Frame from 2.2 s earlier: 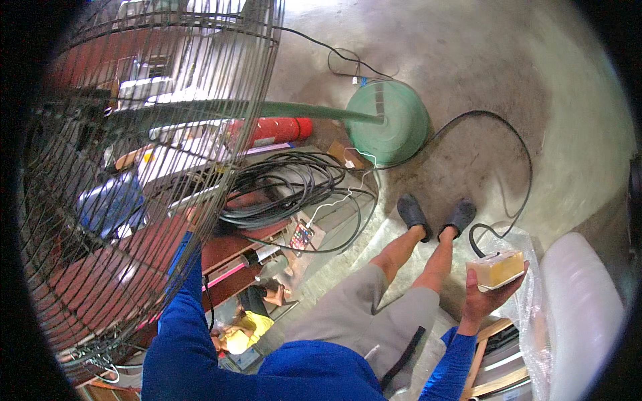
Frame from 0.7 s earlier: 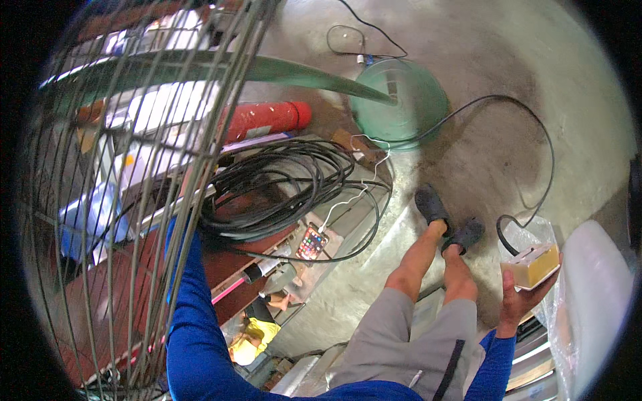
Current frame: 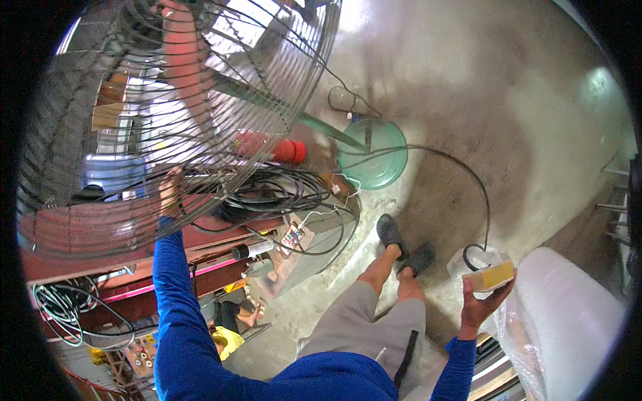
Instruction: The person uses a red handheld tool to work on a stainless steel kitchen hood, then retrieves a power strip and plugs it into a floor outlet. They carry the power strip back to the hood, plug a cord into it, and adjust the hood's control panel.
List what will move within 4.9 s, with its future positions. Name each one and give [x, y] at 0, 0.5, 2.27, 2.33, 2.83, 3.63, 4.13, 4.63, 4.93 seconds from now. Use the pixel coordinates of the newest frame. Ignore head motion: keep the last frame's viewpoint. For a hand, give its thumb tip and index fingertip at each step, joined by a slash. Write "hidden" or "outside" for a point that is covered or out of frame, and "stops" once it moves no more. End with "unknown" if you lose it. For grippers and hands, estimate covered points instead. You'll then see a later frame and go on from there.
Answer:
yellow and white power strip with black cable: [491, 277] [533, 296] hidden hidden hidden hidden hidden hidden hidden
left hand: [181, 174]/[181, 169] [277, 163]/[278, 166] [631, 181]/[627, 178] unknown
right hand: [467, 280]/[515, 271] [504, 300]/[557, 294] unknown

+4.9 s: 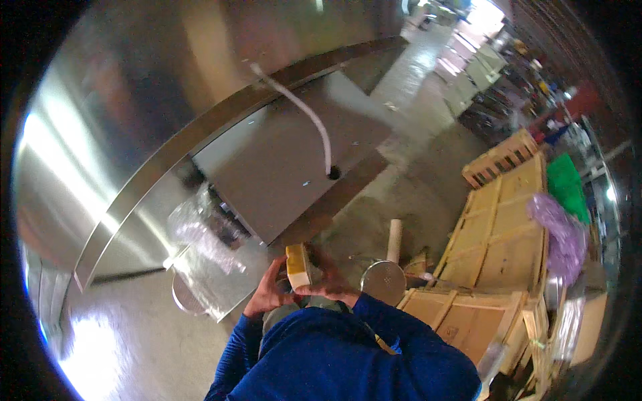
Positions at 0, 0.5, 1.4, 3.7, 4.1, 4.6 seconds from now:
yellow and white power strip with black cable: [298, 266] [358, 215] [346, 206] [365, 211] [338, 208] [328, 207]
black plug with power cord: hidden hidden hidden [369, 205] [343, 208] [332, 212]
left hand: [302, 301]/[290, 255] [358, 246]/[339, 216] [355, 227]/[323, 214] [379, 232]/[339, 214] [335, 238]/[309, 236] [342, 292]/[335, 298]
right hand: [298, 292]/[305, 246] [383, 198]/[383, 181] [339, 182]/[331, 169] [374, 205]/[368, 201] [345, 211]/[344, 205] [334, 217]/[336, 209]

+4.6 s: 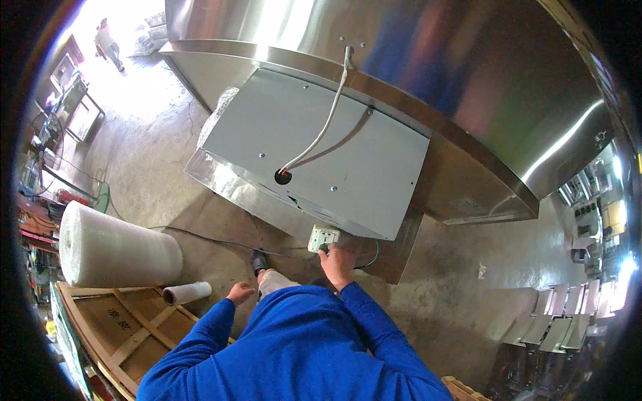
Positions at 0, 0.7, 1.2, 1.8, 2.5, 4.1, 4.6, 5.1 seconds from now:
left hand: [255, 290]/[250, 286] [263, 277]/[260, 275] [264, 274]/[262, 272] [236, 295]/[236, 299] [215, 258]/[215, 259] [222, 256]/[223, 257] [227, 278]/[229, 281] [202, 270]/[206, 273]
right hand: [319, 252]/[330, 252] [336, 275]/[348, 259] outside outside outside unknown

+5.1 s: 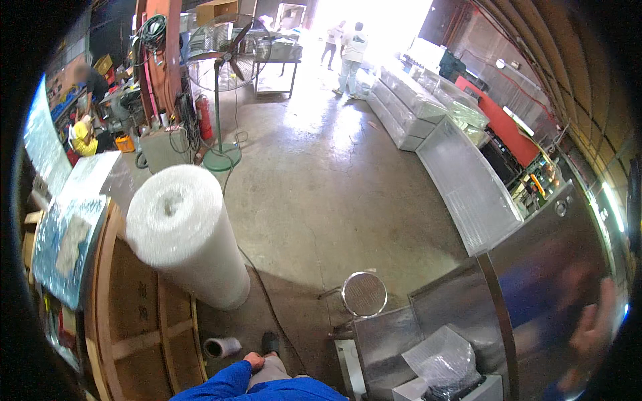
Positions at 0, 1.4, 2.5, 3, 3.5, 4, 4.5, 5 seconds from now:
left hand: [264, 360]/[261, 360] [260, 199]/[258, 206] [258, 117]/[262, 118] [247, 104]/[244, 110] [247, 103]/[246, 106] [236, 104]/[234, 108] stops

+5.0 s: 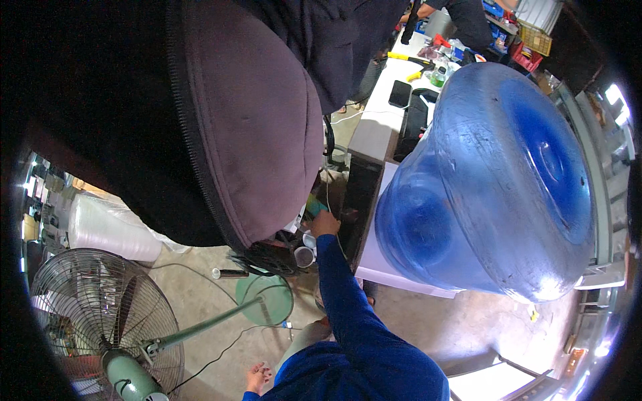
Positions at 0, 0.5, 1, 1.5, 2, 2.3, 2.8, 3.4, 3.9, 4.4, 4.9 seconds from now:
left hand: [263, 368]/[263, 362] [262, 371]/[262, 366] [257, 368]/[257, 364] [283, 353]/[282, 348] [330, 382]/[331, 380] [332, 392]/[335, 390] outside [290, 400]/[293, 398] [273, 383]/[276, 382] [273, 385]/[277, 385] [280, 335]/[283, 335]
right hand: [308, 222]/[319, 218] [303, 219]/[312, 218] [307, 213]/[316, 214] [323, 238]/[328, 236] [324, 296]/[328, 291] [319, 345]/[321, 338] [284, 384]/[287, 379] [278, 351]/[282, 345] [318, 214]/[319, 212] [309, 233]/[312, 228] [371, 342]/[372, 336]

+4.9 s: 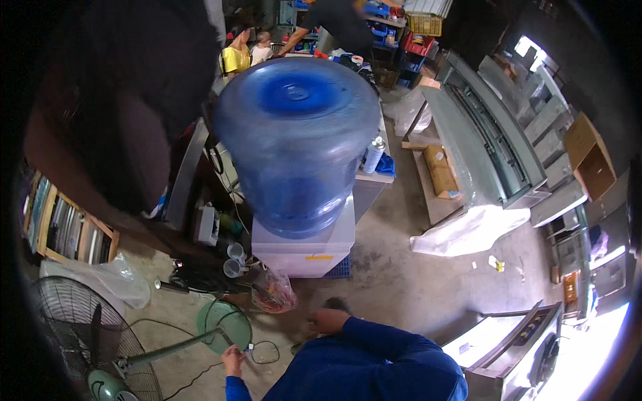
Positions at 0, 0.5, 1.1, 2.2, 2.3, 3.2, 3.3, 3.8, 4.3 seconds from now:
left hand: [236, 348]/[240, 348] [306, 333]/[309, 334] [340, 303]/[343, 305] [299, 372]/[302, 368] [295, 386]/[301, 383] [326, 388]/[329, 384] [322, 390]/[325, 387] [310, 395]/[313, 393] [320, 399]/[323, 396]
right hand: [308, 325]/[309, 321] [353, 297]/[354, 298] [374, 287]/[372, 289] [289, 310]/[290, 309] [262, 292]/[261, 291] [226, 222]/[231, 216] [227, 225]/[230, 216] [230, 220]/[232, 210] [232, 217]/[233, 208]

